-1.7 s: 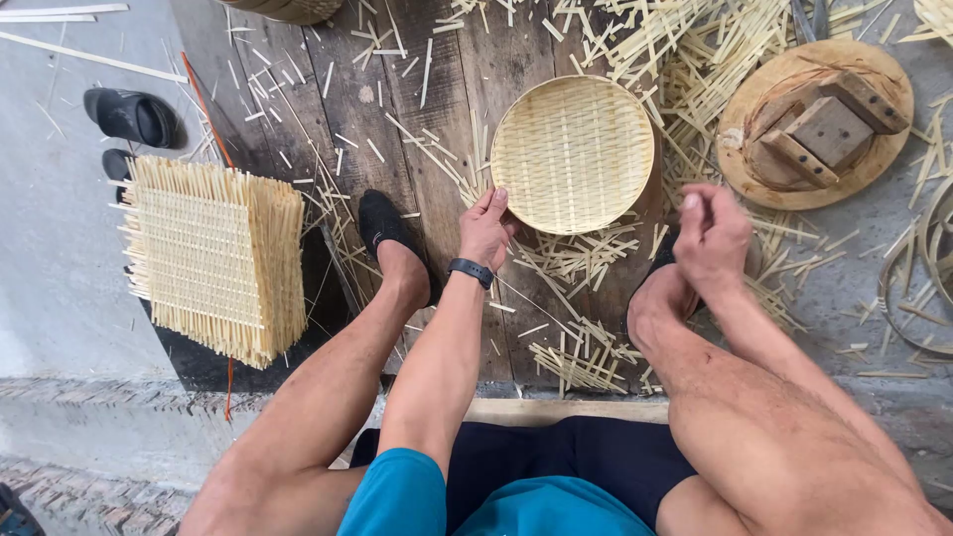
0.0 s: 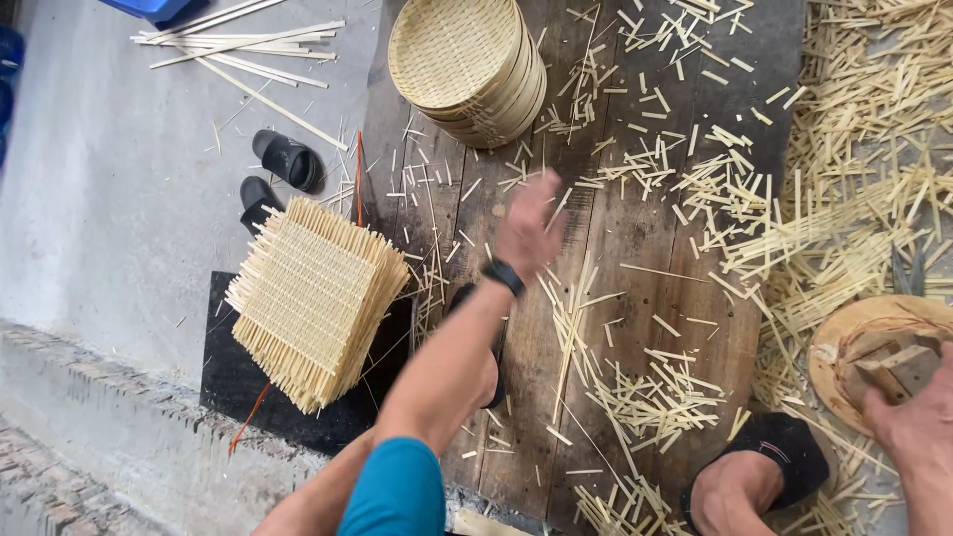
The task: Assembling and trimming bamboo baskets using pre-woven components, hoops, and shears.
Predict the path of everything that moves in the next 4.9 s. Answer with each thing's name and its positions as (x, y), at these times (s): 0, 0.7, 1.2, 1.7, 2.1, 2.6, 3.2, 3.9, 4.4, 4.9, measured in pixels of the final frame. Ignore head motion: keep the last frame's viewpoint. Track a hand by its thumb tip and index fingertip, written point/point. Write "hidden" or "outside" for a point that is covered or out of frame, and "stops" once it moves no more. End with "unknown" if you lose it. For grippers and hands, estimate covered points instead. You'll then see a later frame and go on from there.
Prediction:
round wooden mold with handle blocks: (888, 365) (669, 307) (666, 302) (666, 302) hidden hidden hidden hidden hidden hidden
woven bamboo mat: (305, 295) (305, 295) (317, 262) (451, 193) (679, 303) (690, 292) (698, 305) stops
bamboo hoop: hidden hidden hidden hidden hidden hidden outside (788, 246) (711, 303) (697, 355)
left hand: (559, 213)/(554, 176) (611, 289)/(608, 272) (376, 307)/(338, 273) (415, 259)/(425, 242) (658, 383)/(671, 348) (587, 288)/(584, 278) (563, 248)/(519, 219) (626, 257)/(671, 247) (574, 256)/(601, 269) (608, 264)/(608, 289)
right hand: (871, 386)/(943, 369) (730, 331)/(724, 327) (766, 367)/(755, 372) (782, 331)/(750, 332) (750, 335)/(750, 320) (814, 351)/(841, 336) outside (826, 397)/(818, 380) (877, 267)/(828, 296) (817, 291)/(830, 352)

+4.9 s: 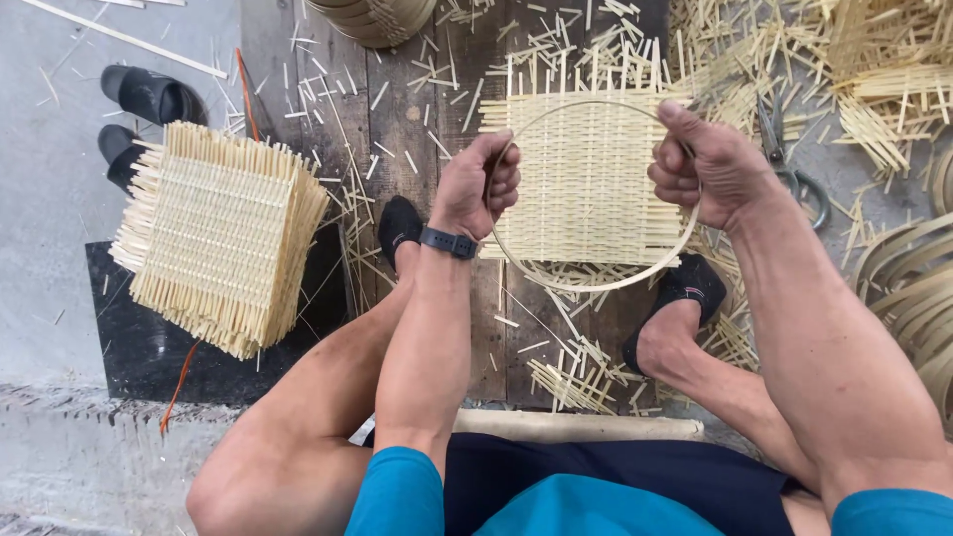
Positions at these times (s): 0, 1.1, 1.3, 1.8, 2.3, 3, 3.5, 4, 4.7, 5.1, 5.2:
woven bamboo mat: (584, 176) (584, 176) (584, 176) (584, 176) (580, 157) (590, 143) (579, 167) (582, 180) (573, 146) (601, 146) (605, 142)
bamboo hoop: (593, 194) (577, 183) (579, 184) (579, 185) (580, 182) (579, 170) (575, 176) (579, 187) (567, 147) hidden hidden
large metal shears: (779, 164) (779, 164) (779, 164) (779, 164) (779, 164) (779, 164) (779, 164) (779, 164) (779, 164) (755, 157) (747, 157)
left hand: (499, 131)/(505, 155) (497, 181)/(502, 159) (507, 185)/(501, 175) (506, 187)/(500, 181) (539, 140)/(535, 126) (558, 99)/(564, 101) (569, 94)/(560, 105) (518, 114)/(516, 134) (539, 108)/(538, 102) (579, 227)/(586, 214) (579, 204)/(584, 159)
right hand: (674, 101)/(692, 155) (645, 177)/(652, 171) (648, 177)/(655, 170) (644, 180)/(654, 172) (568, 219)/(589, 165) (544, 222)/(537, 177) (591, 95)/(591, 103) (535, 106)/(548, 122) (891, 126)/(909, 126) (736, 206)/(776, 184) (732, 208)/(771, 187)

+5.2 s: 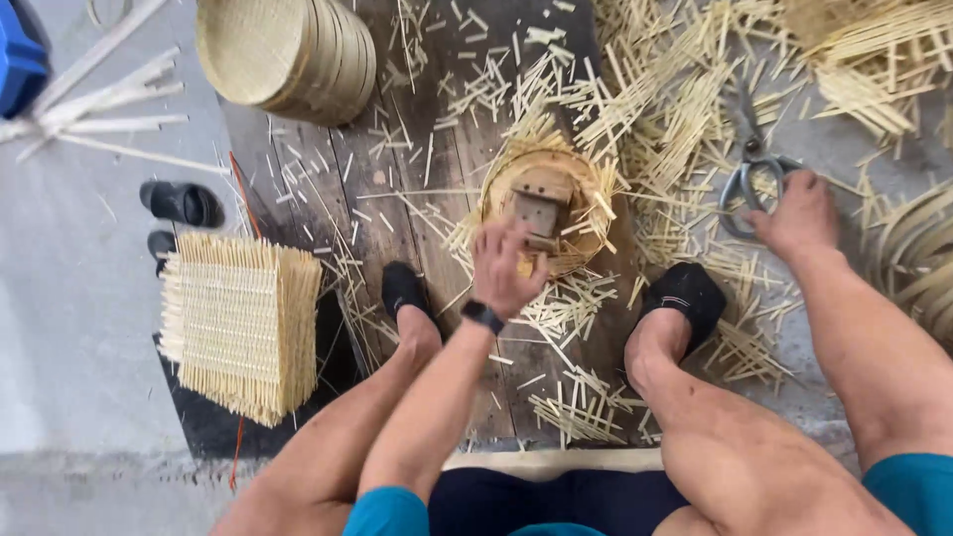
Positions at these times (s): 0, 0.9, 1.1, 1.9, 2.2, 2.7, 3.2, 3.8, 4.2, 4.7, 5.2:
round wooden mold with handle blocks: (542, 204) (560, 197) (557, 202) (561, 210) (553, 211) (555, 214) (571, 220) (563, 210) (574, 208) stops
woven bamboo mat: (545, 201) (563, 196) (560, 202) (561, 213) (556, 213) (558, 218) (568, 223) (559, 210) (567, 209) (570, 208) (581, 208)
large metal shears: (752, 152) (731, 195) (643, 227) (682, 187) (652, 197) (658, 209) (641, 189) (672, 179) (659, 189) (662, 182) (666, 156)
left hand: (546, 256)/(534, 216) (570, 251)/(567, 172) (568, 256)/(557, 178) (581, 261)/(566, 187) (579, 239)/(507, 188) (573, 251)/(530, 177) (569, 262)/(558, 174) (589, 251)/(543, 177) (597, 236)/(545, 173) (607, 225)/(569, 187) (606, 259)/(607, 204)
right hand: (747, 212)/(794, 179) (663, 210)/(664, 217) (636, 236)/(647, 253) (655, 215)/(673, 226) (623, 215)/(641, 233) (650, 231)/(692, 203) (659, 200)/(695, 190) (685, 203)/(716, 190) (688, 204)/(706, 194) (674, 200)/(710, 189) (671, 187)/(720, 161)

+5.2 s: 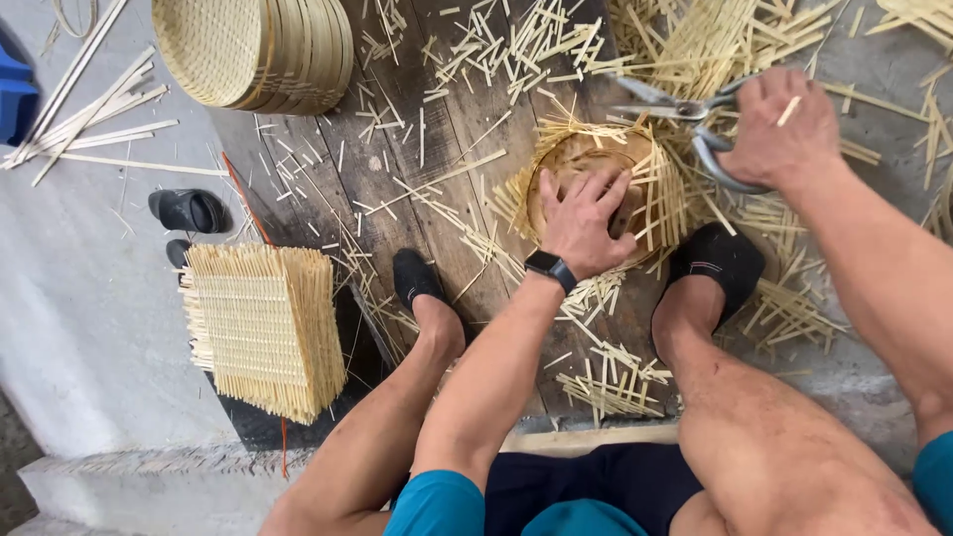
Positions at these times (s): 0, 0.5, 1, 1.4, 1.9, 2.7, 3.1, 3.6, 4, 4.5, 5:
round wooden mold with handle blocks: (594, 189) (591, 202) (587, 203) (585, 198) (574, 201) (585, 213) (583, 217) (589, 221) (577, 224) (575, 227) (610, 226)
woven bamboo mat: (594, 191) (591, 202) (587, 203) (585, 198) (574, 201) (585, 213) (583, 217) (589, 221) (577, 224) (575, 227) (610, 226)
large metal shears: (694, 110) (693, 166) (675, 149) (680, 145) (694, 151) (695, 159) (678, 160) (682, 162) (815, 221) (796, 68) (790, 88)
left hand: (628, 246)/(625, 183) (624, 229)/(547, 168) (610, 243)/(557, 163) (596, 252)/(576, 163) (599, 261)/(583, 171) (615, 265)/(621, 194) (621, 265)/(614, 189) (602, 284)/(634, 210) (540, 184)/(515, 167) (549, 171)/(538, 167) (599, 151)/(594, 146)
right hand: (702, 149)/(761, 109) (698, 194)/(751, 160) (709, 165)/(744, 144) (716, 161)/(741, 141) (731, 154)/(754, 154) (735, 163)/(749, 147) (733, 151)/(735, 146) (704, 182)/(735, 166) (786, 243)/(825, 241) (783, 89)/(844, 66) (662, 201)/(676, 198)

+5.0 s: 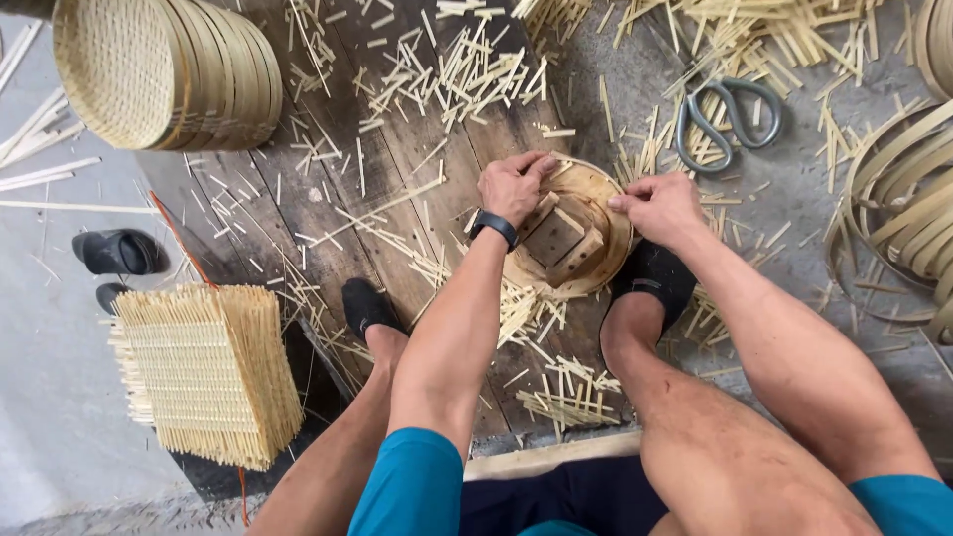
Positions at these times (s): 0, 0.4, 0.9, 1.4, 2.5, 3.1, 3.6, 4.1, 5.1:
round wooden mold with handle blocks: (564, 229) (570, 230) (574, 207) (548, 204) (700, 161) (708, 193) (742, 202) (671, 226) (521, 231)
woven bamboo mat: (564, 229) (570, 230) (572, 213) (543, 208) (501, 208) (434, 136) (147, 105) (133, 110) (136, 112)
left hand: (548, 157)/(543, 152) (493, 221)/(488, 223) (503, 240)/(514, 237) (505, 256)/(512, 256) (437, 193)/(430, 197) (434, 227)/(438, 204) (206, 153)/(200, 127) (210, 144)/(175, 122) (206, 149)/(159, 127)
right hand: (612, 202)/(625, 198) (629, 230)/(636, 229) (630, 230)/(624, 227) (610, 228)/(634, 199) (690, 235)/(769, 140) (721, 239)/(744, 185) (751, 243)/(771, 210) (687, 273)/(716, 191) (655, 265)/(649, 256)

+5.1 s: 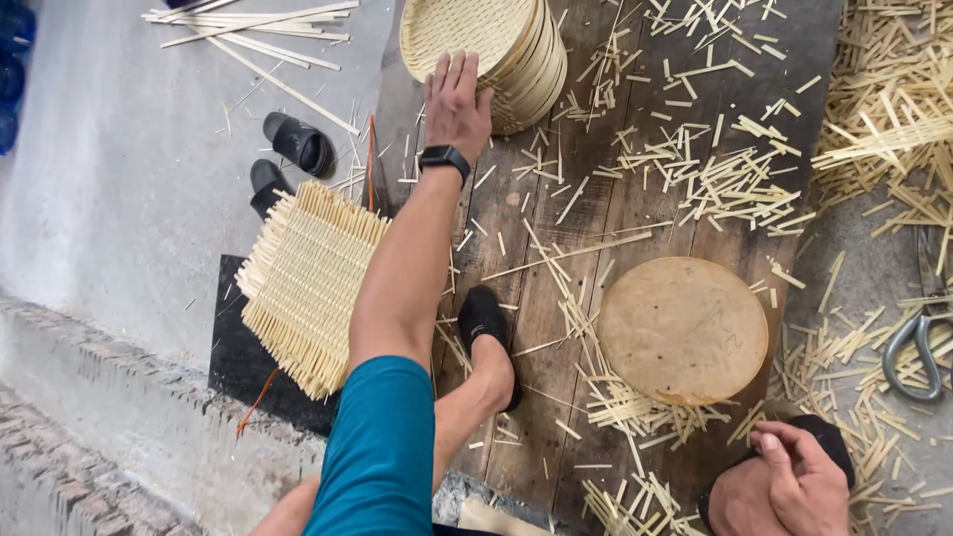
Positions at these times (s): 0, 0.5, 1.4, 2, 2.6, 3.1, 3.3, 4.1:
woven bamboo mat: (468, 31) (468, 18) (483, 61) stops
woven bamboo mat: (310, 283) (310, 283) (310, 283) (322, 262) (267, 231) (707, 337) (698, 330) (674, 301)
left hand: (485, 90)/(470, 52) (476, 75)/(483, 65) (423, 247)/(362, 189) (364, 306)/(340, 286) (280, 238)/(284, 222) (657, 415)/(673, 377) (602, 316)/(576, 286) (588, 301)/(578, 285)
right hand: (771, 433)/(763, 421) (773, 428)/(763, 418) (775, 412)/(766, 402) (778, 403)/(769, 400) (790, 399)/(778, 399) (765, 366)/(765, 349) (758, 362)/(767, 348) (762, 336)/(795, 323)

